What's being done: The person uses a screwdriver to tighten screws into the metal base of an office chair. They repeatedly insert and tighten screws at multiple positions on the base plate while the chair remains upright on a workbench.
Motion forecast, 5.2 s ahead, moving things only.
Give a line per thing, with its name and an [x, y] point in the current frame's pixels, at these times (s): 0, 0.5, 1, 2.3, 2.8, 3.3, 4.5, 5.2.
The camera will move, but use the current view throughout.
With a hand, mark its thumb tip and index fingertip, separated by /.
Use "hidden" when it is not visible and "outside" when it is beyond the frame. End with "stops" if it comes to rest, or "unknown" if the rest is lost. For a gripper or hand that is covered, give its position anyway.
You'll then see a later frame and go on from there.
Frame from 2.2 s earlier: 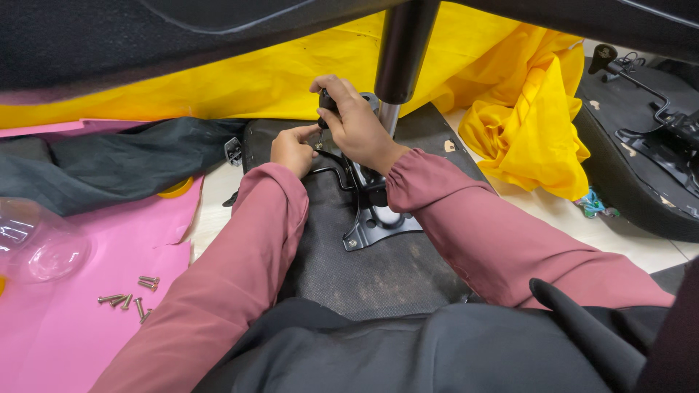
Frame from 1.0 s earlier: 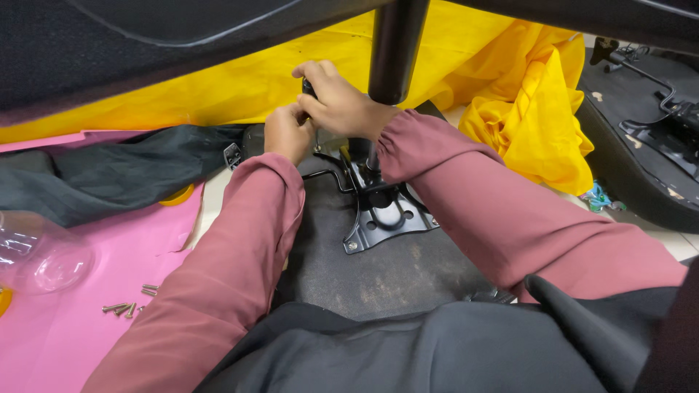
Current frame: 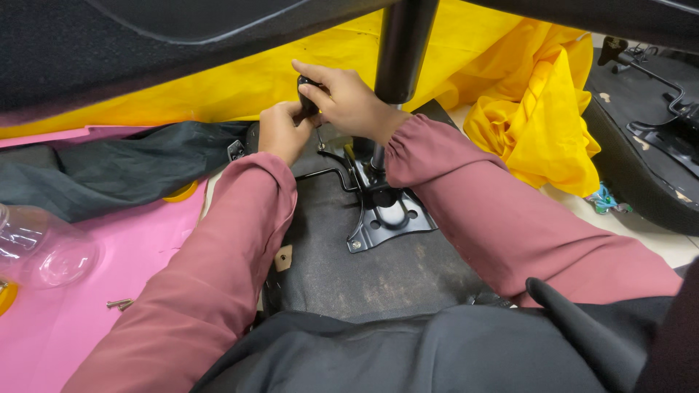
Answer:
left hand: [319, 118]/[314, 111] [314, 115]/[307, 97] [311, 116]/[308, 100] [319, 111]/[316, 102] [322, 117]/[315, 100] [317, 111]/[313, 98] [319, 115]/[318, 101] [315, 109]/[303, 92]
right hand: [307, 92]/[297, 68] [298, 95]/[292, 73] [295, 89]/[295, 68] [295, 91]/[295, 64] [294, 86]/[286, 63] [292, 84]/[289, 62] [295, 95]/[282, 73] [302, 79]/[295, 54]

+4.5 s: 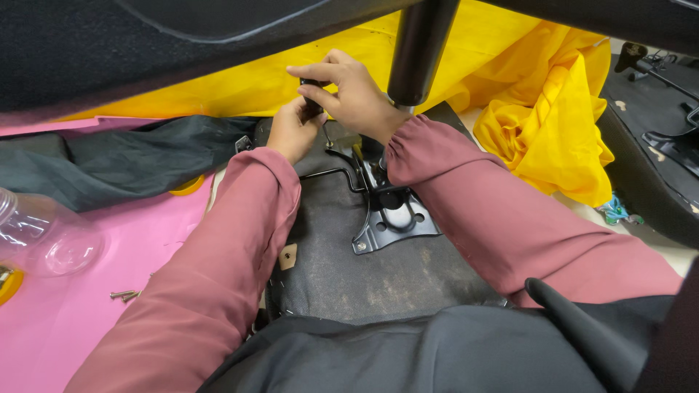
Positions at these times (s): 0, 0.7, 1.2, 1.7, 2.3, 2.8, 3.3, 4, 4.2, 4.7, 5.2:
left hand: [328, 114]/[327, 99] [325, 107]/[313, 89] [330, 112]/[323, 102] [330, 109]/[322, 98] [328, 108]/[321, 95] [327, 111]/[324, 100] [323, 116]/[317, 101] [328, 116]/[311, 108] [329, 111]/[299, 97] [321, 117]/[313, 99] [325, 111]/[307, 78]
right hand: [306, 93]/[294, 70] [313, 77]/[308, 51] [311, 81]/[309, 55] [303, 89]/[299, 65] [305, 93]/[291, 67] [305, 94]/[291, 72] [300, 100]/[282, 79] [307, 82]/[295, 61] [302, 85]/[297, 62] [313, 90]/[287, 67] [306, 92]/[290, 73]

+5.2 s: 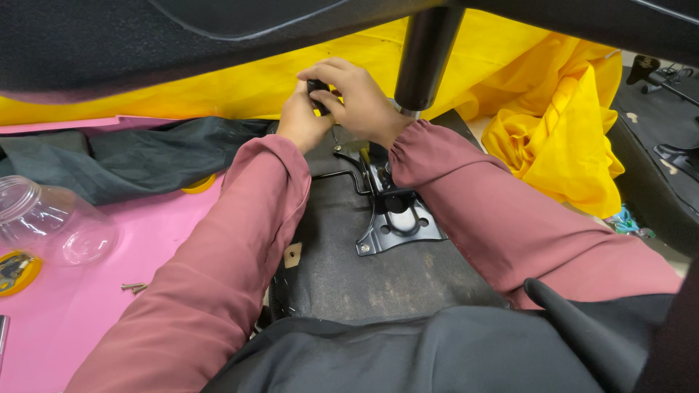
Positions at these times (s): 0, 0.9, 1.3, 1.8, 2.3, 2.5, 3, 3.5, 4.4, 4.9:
black-handled screwdriver: [320, 99] [323, 95] [323, 96] [325, 99] [324, 97] [324, 97] [324, 100] [322, 100] [325, 100] [336, 91]
left hand: [335, 115]/[319, 82] [330, 113]/[326, 104] [332, 112]/[328, 103] [333, 117]/[327, 104] [330, 114]/[327, 101] [330, 115]/[326, 105] [330, 116]/[328, 107] [336, 115]/[329, 103] [338, 116]/[328, 87] [340, 103]/[332, 87]
right hand: [318, 95]/[303, 76] [321, 87]/[309, 66] [321, 89]/[309, 69] [319, 93]/[308, 74] [322, 87]/[310, 68] [321, 91]/[309, 70] [319, 95]/[308, 72] [314, 91]/[308, 67] [313, 88]/[307, 70] [323, 79]/[326, 60]

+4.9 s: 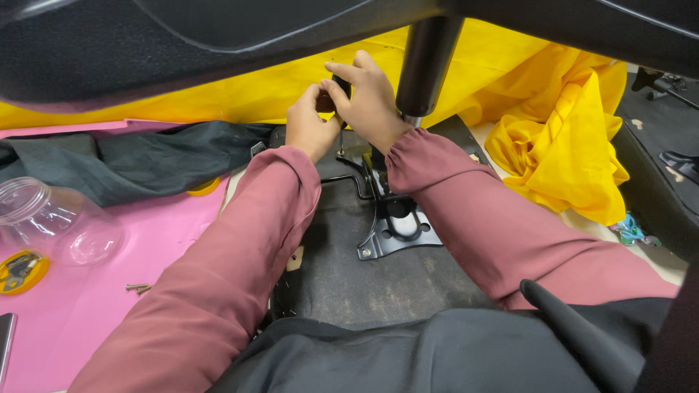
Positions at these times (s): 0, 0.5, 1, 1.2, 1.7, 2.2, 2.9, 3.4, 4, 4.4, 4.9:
left hand: [343, 107]/[335, 92] [341, 113]/[343, 93] [332, 104]/[328, 91] [343, 112]/[339, 95] [337, 108]/[344, 94] [339, 111]/[340, 98] [340, 119]/[339, 102] [346, 116]/[343, 105] [339, 117]/[339, 103] [340, 135]/[339, 108] [336, 153]/[338, 146]
right hand: [327, 84]/[329, 65] [324, 89]/[317, 72] [329, 85]/[323, 62] [321, 92]/[315, 75] [334, 88]/[328, 57] [329, 91]/[319, 66] [324, 94]/[313, 76] [322, 87]/[321, 72] [321, 90]/[315, 79] [312, 97]/[320, 83] [327, 119]/[334, 70]

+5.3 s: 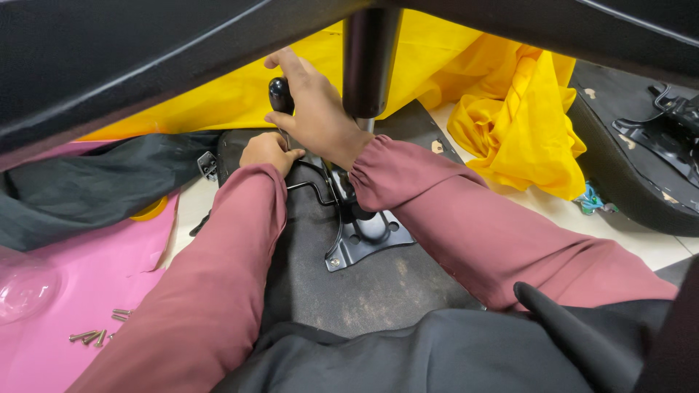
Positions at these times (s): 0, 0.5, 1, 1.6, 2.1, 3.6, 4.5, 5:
black-handled screwdriver: [281, 102] [281, 97] [281, 99] [285, 88] [289, 79] [284, 100] [286, 110] [285, 117]
left hand: [302, 155]/[284, 153] [297, 155]/[292, 153] [297, 155]/[294, 154] [298, 155]/[292, 153] [287, 154]/[295, 148] [291, 161]/[298, 150] [292, 161]/[300, 150] [307, 163]/[302, 153]
right hand: [268, 118]/[271, 65] [273, 112]/[268, 63] [273, 113]/[269, 63] [278, 101]/[280, 56] [285, 88]/[292, 59] [276, 89]/[266, 54] [267, 101]/[256, 69] [267, 105]/[251, 74]

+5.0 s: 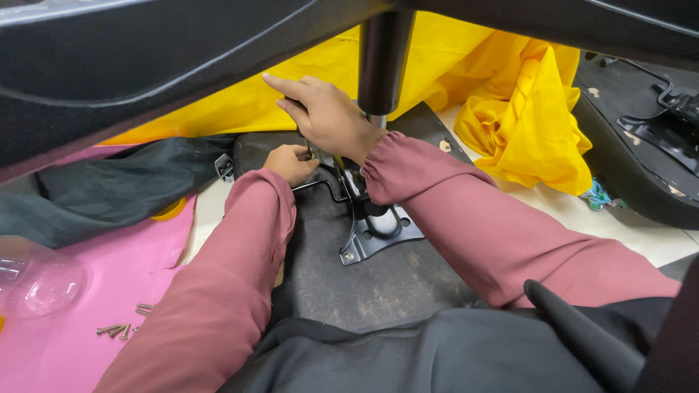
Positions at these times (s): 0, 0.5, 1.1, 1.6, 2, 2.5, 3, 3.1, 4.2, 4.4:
black-handled screwdriver: [298, 116] [295, 118] [290, 121] [291, 120] [295, 122] [301, 124] [304, 126] [304, 129] [305, 118] [307, 116]
left hand: [316, 162]/[312, 153] [316, 141]/[311, 137] [311, 145]/[305, 151] [310, 146]/[303, 151] [311, 147]/[306, 152] [313, 149]/[307, 152] [313, 151]/[307, 153] [313, 151]/[307, 154] [317, 158]/[313, 155] [317, 159]/[314, 153]
right hand: [282, 104]/[267, 75] [295, 128]/[274, 95] [361, 106]/[388, 92] [363, 85]/[375, 63] [365, 86]/[382, 63] [385, 85]/[413, 76] [325, 155]/[317, 118] [310, 154]/[296, 112] [296, 116]/[286, 88] [297, 112]/[285, 82]

